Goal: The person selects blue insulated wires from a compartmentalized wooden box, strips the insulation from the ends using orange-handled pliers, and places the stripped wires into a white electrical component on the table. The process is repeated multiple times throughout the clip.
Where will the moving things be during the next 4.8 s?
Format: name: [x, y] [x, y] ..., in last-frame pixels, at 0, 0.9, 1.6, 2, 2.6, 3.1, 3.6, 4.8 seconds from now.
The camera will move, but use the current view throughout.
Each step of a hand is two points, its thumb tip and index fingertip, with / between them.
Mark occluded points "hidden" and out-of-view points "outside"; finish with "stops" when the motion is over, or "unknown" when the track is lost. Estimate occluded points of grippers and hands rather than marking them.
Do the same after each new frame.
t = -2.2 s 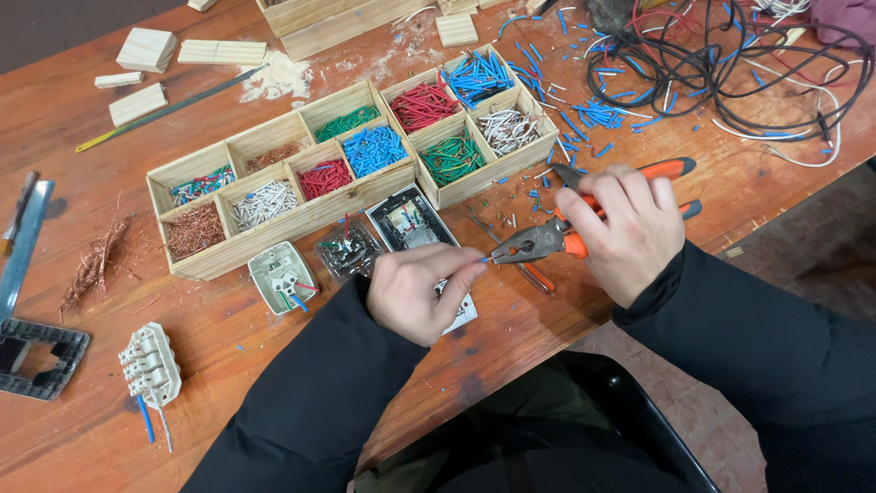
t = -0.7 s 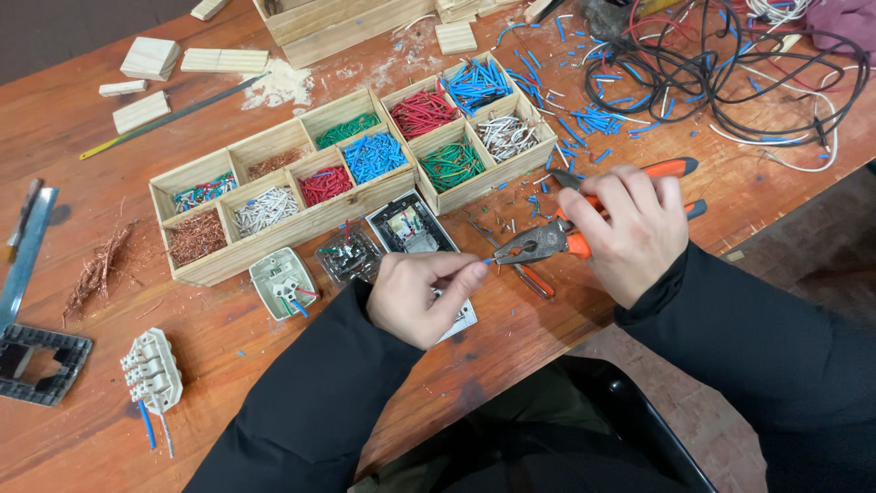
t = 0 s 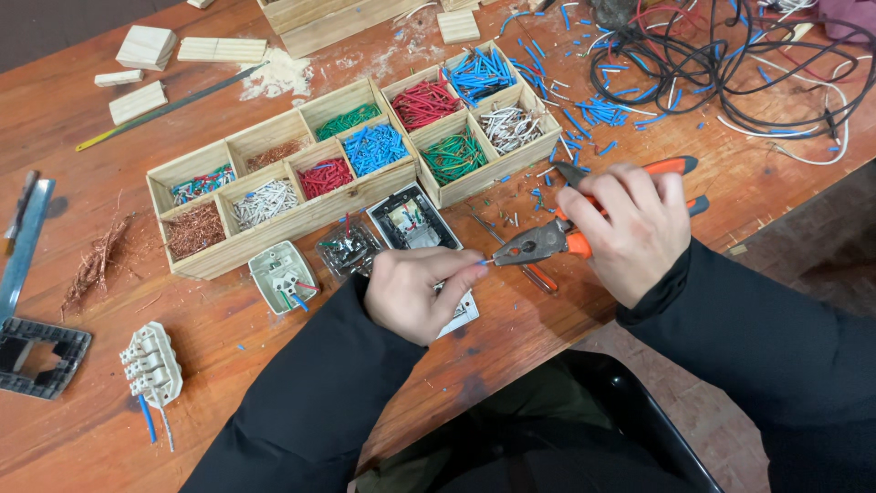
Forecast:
orange-handled combination pliers: [572, 234] [570, 238] [574, 232] [570, 234] [576, 230] [576, 231] [573, 224] [562, 207]
short blue insulated wire: [482, 263] [482, 272] [483, 260] [485, 263] [475, 263] [489, 257] [455, 226] [498, 261]
left hand: [482, 265]/[487, 264] [481, 272]/[488, 271] [478, 260]/[486, 266] [478, 264]/[488, 270] [486, 265]/[488, 253] [482, 261]/[491, 255] [456, 230]/[464, 221] [486, 268]/[483, 252]
right hand: [586, 198]/[563, 195] [567, 213]/[559, 201] [588, 201]/[565, 194] [575, 195]/[564, 194] [591, 192]/[568, 193] [589, 201]/[569, 194] [569, 246]/[570, 200] [502, 263]/[507, 260]

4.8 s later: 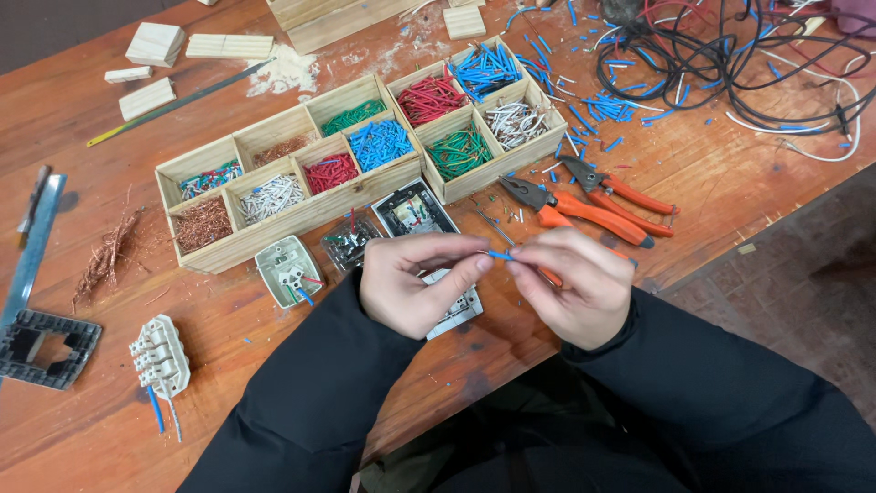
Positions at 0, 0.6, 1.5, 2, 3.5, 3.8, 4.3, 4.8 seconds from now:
short blue insulated wire: [500, 255] [509, 266] [502, 272] [505, 267] [506, 276] [510, 269] stops
left hand: [488, 262]/[485, 246] [496, 263]/[505, 261] [486, 271]/[497, 279] [489, 271]/[499, 277] [489, 279]/[501, 283] [489, 272]/[497, 279] [494, 264]/[497, 261] [486, 268]/[492, 261]
right hand: [504, 257]/[509, 254] [509, 262]/[513, 262] [510, 261]/[503, 269] [512, 258]/[506, 262] [510, 264]/[501, 271] [516, 265]/[510, 269] [517, 262]/[514, 262] [522, 270]/[520, 269]

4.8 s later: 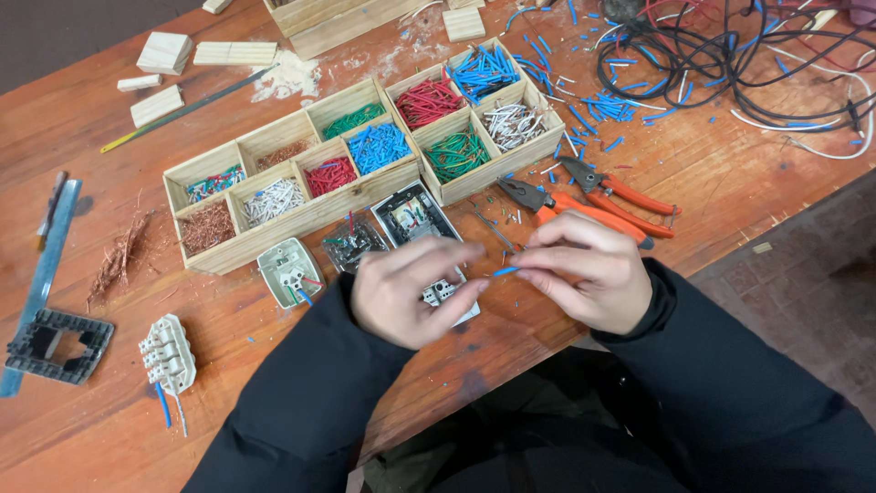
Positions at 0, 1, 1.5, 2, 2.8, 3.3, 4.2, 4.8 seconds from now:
short blue insulated wire: [505, 271] [491, 298] stops
blue insulated wire with bare tip: hidden hidden hidden hidden hidden hidden [511, 69] [478, 185]
left hand: [479, 271]/[484, 264] [450, 318]/[431, 272] [460, 247]/[443, 204] [471, 227]/[451, 190] [466, 232]/[455, 192] [466, 231]/[452, 195] [464, 232]/[451, 194] [473, 181]/[471, 152]
right hand: [517, 272]/[515, 271] [500, 304]/[497, 290] [541, 208]/[538, 188] [485, 116]/[487, 107] [493, 101]/[491, 99] [500, 80]/[498, 76] [516, 81]/[507, 73] [489, 198]/[470, 165]

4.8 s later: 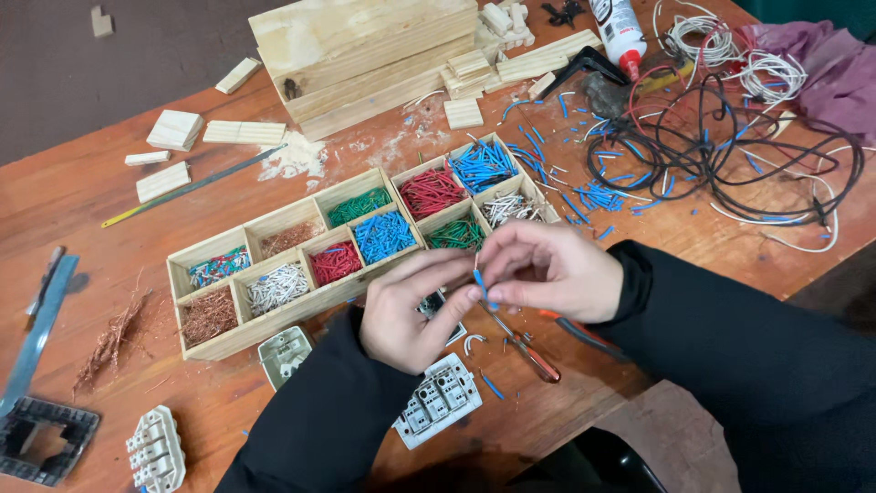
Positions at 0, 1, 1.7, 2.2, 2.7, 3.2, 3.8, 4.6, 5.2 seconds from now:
blue insulated wire with bare tip: [483, 289] [489, 380] [500, 391] [506, 374] [500, 370] [500, 374] [501, 379] [486, 370] [496, 369]
left hand: [479, 288]/[478, 260] [494, 381]/[499, 375] [487, 370]/[490, 404] [488, 361]/[474, 402] [495, 368]/[496, 370] [489, 371]/[491, 384] [491, 378]/[492, 389] [479, 359]/[483, 379] [487, 361]/[496, 379]
right hand: [493, 299]/[475, 266] [508, 373]/[504, 377] [512, 390]/[507, 398] [513, 374]/[513, 382] [513, 369]/[509, 358] [502, 375]/[511, 380] [501, 373]/[514, 387] [499, 368]/[504, 374] [505, 364]/[510, 369]

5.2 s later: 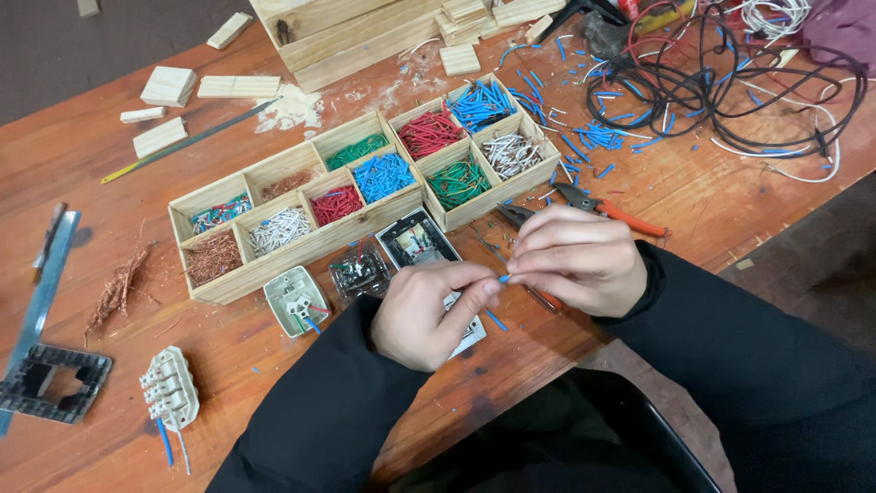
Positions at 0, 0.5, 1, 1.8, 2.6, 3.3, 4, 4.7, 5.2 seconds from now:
blue insulated wire with bare tip: [501, 279] [482, 265] [484, 269] [505, 268] [547, 208] [532, 111] hidden hidden hidden
left hand: [491, 274]/[500, 293] [485, 266]/[501, 268] [485, 267]/[502, 272] [496, 277]/[512, 277] [468, 249]/[455, 193] [458, 217]/[447, 200] [467, 236]/[451, 221] [463, 240]/[451, 223] [463, 242]/[452, 224]
right hand: [509, 270]/[515, 276] [670, 197]/[557, 195] [648, 224]/[525, 234] [509, 272]/[511, 259] [552, 214]/[557, 204] [537, 96]/[529, 87] [506, 148]/[510, 143] [465, 127]/[450, 107] [464, 107]/[454, 96]

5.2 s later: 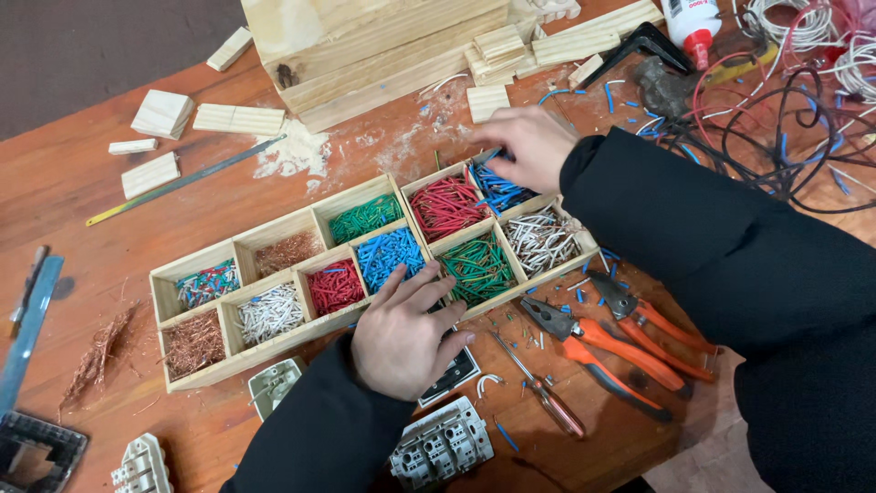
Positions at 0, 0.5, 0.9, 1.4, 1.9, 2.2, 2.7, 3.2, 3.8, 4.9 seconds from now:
right hand: [489, 163]/[477, 149] [496, 171]/[495, 177] [507, 181]/[498, 175] [512, 173]/[499, 168] [502, 192]/[500, 178] [511, 166]/[505, 162] [507, 181]/[507, 166] [510, 181]/[510, 170] [505, 174]/[510, 171] [505, 172]/[507, 168]

